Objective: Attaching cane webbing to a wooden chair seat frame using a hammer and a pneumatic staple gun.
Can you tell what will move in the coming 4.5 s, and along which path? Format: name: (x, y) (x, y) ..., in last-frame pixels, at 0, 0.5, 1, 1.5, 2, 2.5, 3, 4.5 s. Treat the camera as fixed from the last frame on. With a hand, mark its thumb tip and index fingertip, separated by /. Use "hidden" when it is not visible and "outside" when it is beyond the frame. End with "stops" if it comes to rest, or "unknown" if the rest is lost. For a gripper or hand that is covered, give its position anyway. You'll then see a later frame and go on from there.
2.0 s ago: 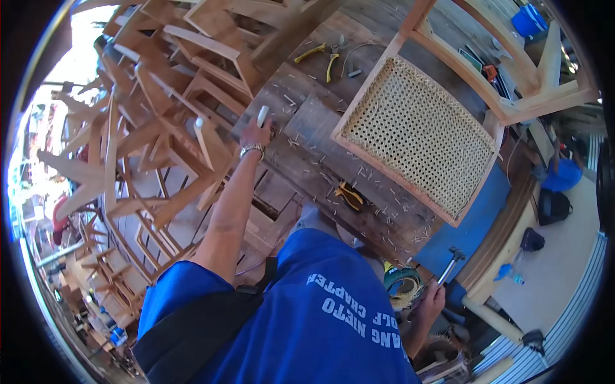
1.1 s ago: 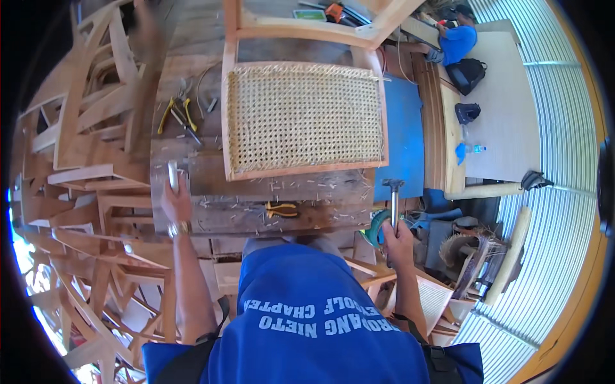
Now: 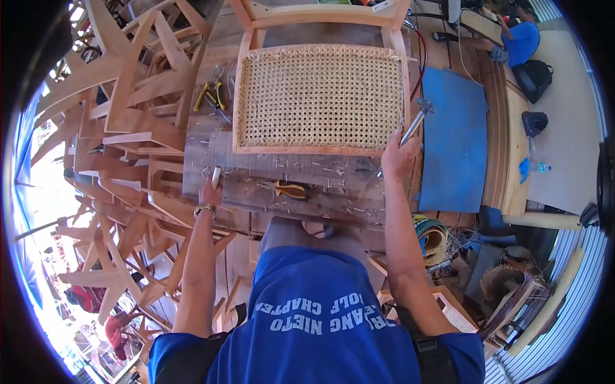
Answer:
metal claw hammer: (411, 130) (434, 157) (290, 212) (266, 196) (266, 196) (266, 196) (270, 198) (242, 118)
white tube-handled tool: (215, 180) (214, 177) (203, 155) (213, 187) (187, 177) (193, 187) (203, 131) (237, 117)
left hand: (221, 183)/(209, 175) (218, 179)/(214, 177) (212, 153)/(209, 159) (223, 187)/(225, 193) (195, 168)/(197, 170) (199, 180)/(201, 180) (209, 130)/(212, 130) (246, 115)/(249, 121)
right hand: (396, 131)/(405, 135) (419, 157)/(426, 163) (304, 222)/(307, 213) (259, 119)/(260, 95) (353, 135)/(364, 112) (345, 201)/(350, 181) (303, 210)/(298, 196) (268, 149)/(274, 131)

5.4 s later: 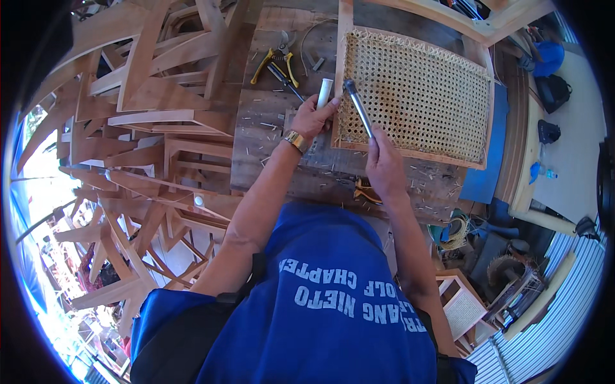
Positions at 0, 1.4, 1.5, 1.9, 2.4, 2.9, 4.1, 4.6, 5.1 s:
metal claw hammer: (363, 117) (384, 131) (386, 131) (380, 147) (366, 138) (372, 140) (360, 137) (355, 142) (361, 141)
white tube-handled tool: (323, 99) (290, 111) (296, 108) (300, 104) (324, 87) stops
left hand: (338, 100)/(333, 103) (302, 112)/(302, 118) (308, 111)/(308, 116) (318, 107)/(313, 110) (339, 85)/(334, 96) stops
right hand: (372, 141)/(373, 125) (387, 169)/(394, 149) (386, 170)/(391, 151) (380, 173)/(383, 161) (362, 167)/(371, 145) (370, 165)/(376, 148) (364, 157)/(367, 137) (362, 160)/(364, 142) (369, 163)/(373, 144)

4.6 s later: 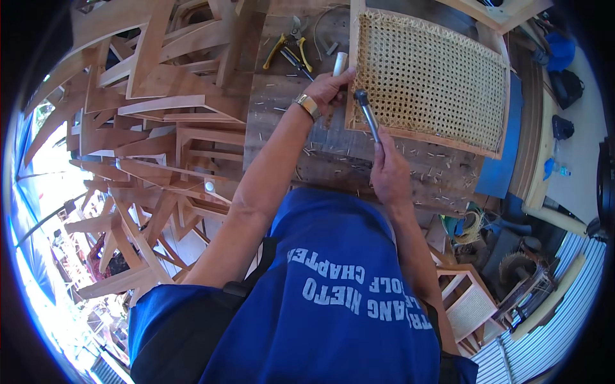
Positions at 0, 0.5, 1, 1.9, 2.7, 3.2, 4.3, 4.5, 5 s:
metal claw hammer: (371, 123) (378, 121) (395, 119) (386, 128) (387, 110) (372, 110) (376, 90) (390, 80) (391, 64)
right hand: (378, 144)/(380, 126) (386, 148)/(389, 128) (401, 152)/(405, 132) (386, 151)/(391, 132) (388, 142)/(394, 118) (384, 130)/(387, 110) (388, 108)/(391, 88) (396, 105)/(398, 87) (397, 89)/(398, 70)

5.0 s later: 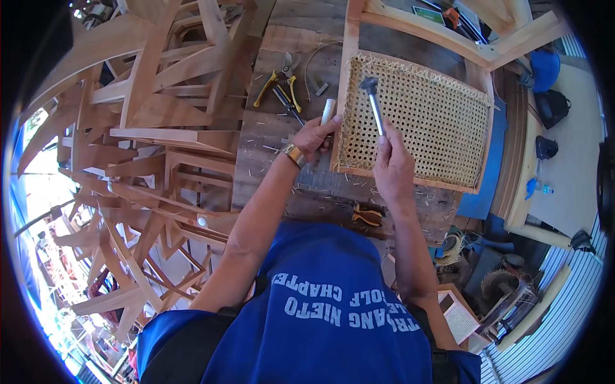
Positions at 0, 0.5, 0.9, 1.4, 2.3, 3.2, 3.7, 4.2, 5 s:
metal claw hammer: (378, 115) (422, 125) (386, 114) (351, 213) (361, 210) stops
white tube-handled tool: (327, 116) (291, 107) (299, 59) (307, 91) (294, 106) (306, 108) (320, 99) (328, 97) (338, 103)
wooden chair frame with cane webbing: (420, 104) (420, 104) (420, 104) (420, 104) (420, 105) (404, 109) (414, 107) (416, 109) (412, 121)
orange pneumatic staple gun: (453, 16) (453, 16) (453, 16) (453, 16) (453, 16) (480, 41) (530, 188) (468, 94) (372, 58)
left hand: (341, 117)/(337, 129) (297, 105)/(301, 106) (305, 55)/(309, 68) (321, 88)/(314, 106) (302, 98)/(306, 116) (320, 111)/(319, 109) (337, 107)/(331, 92) (341, 91)/(339, 111) (347, 95)/(349, 116)
right hand: (381, 139)/(384, 119) (417, 146)/(411, 143) (391, 138)/(394, 125) (370, 226)/(367, 215) (486, 57)/(479, 51) (486, 71)/(487, 65) (521, 204)/(525, 201) (478, 145)/(483, 124) (410, 107)/(410, 95)

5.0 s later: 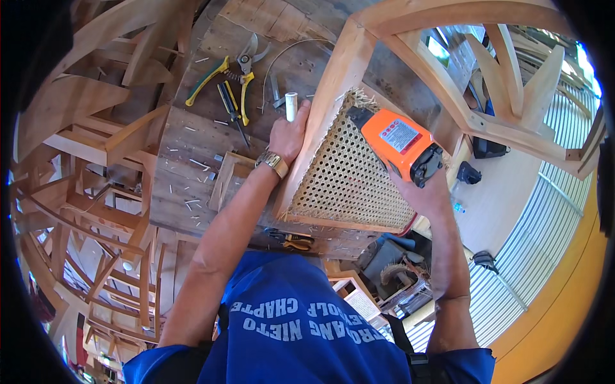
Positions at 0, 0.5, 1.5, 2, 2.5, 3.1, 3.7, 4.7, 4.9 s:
white tube-handled tool: (291, 108) (292, 108) (236, 83) (214, 264) (322, 250) (354, 247) (422, 108) (403, 124) (402, 129)
wooden chair frame with cane webbing: (367, 154) (366, 156) (375, 141) (375, 141) (375, 141) (375, 141) (356, 125) (344, 146) (342, 154)
orange pneumatic staple gun: (398, 144) (385, 138) (423, 270) (446, 201) (435, 186) (449, 172) (434, 251) (426, 176) (423, 171)
left hand: (308, 107)/(297, 125) (308, 111)/(306, 107) (263, 75)/(269, 85) (216, 242)/(218, 244) (331, 248)/(324, 241) (361, 250)/(354, 237) (419, 123)/(404, 104) (407, 134)/(393, 126) (406, 139)/(394, 131)
right hand: (387, 172)/(392, 156) (382, 166)/(386, 154) (416, 266)/(416, 259) (426, 203)/(440, 191) (417, 191)/(428, 176) (432, 176)/(444, 166) (413, 251)/(425, 245) (407, 185)/(411, 168) (403, 181)/(407, 164)

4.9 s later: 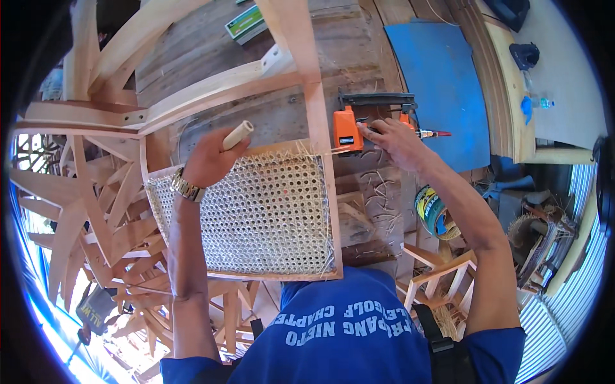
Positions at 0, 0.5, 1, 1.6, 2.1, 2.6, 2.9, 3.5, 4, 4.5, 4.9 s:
metal claw hammer: (269, 268) (269, 268) (269, 268) (269, 268) (269, 268) (264, 266) (257, 268) (210, 285) (184, 253) (185, 247) (178, 241)
white tube-handled tool: (235, 137) (243, 133) (247, 130) (146, 172) (216, 304) (193, 274) (157, 266) (176, 231) (180, 221) (189, 211) (190, 209)
orange pneumatic staple gun: (363, 125) (314, 121) (280, 119) hidden hidden hidden hidden hidden hidden hidden hidden
left hand: (247, 141)/(238, 144) (254, 136)/(244, 139) (255, 136)/(250, 136) (161, 167)/(170, 156) (206, 291)/(214, 287) (195, 273)/(200, 268) (160, 268)/(162, 259) (175, 227)/(187, 231) (177, 212)/(193, 210) (183, 199)/(199, 196) (184, 198)/(201, 195)
right hand: (382, 147)/(357, 127) (362, 139)/(367, 109) (381, 160)/(392, 131) (373, 214)/(376, 198) (302, 291)/(289, 275) (281, 274)/(274, 262) (267, 265)/(266, 259) (227, 286)/(224, 276) (208, 255)/(197, 241) (210, 250)/(194, 235) (201, 242)/(188, 227)

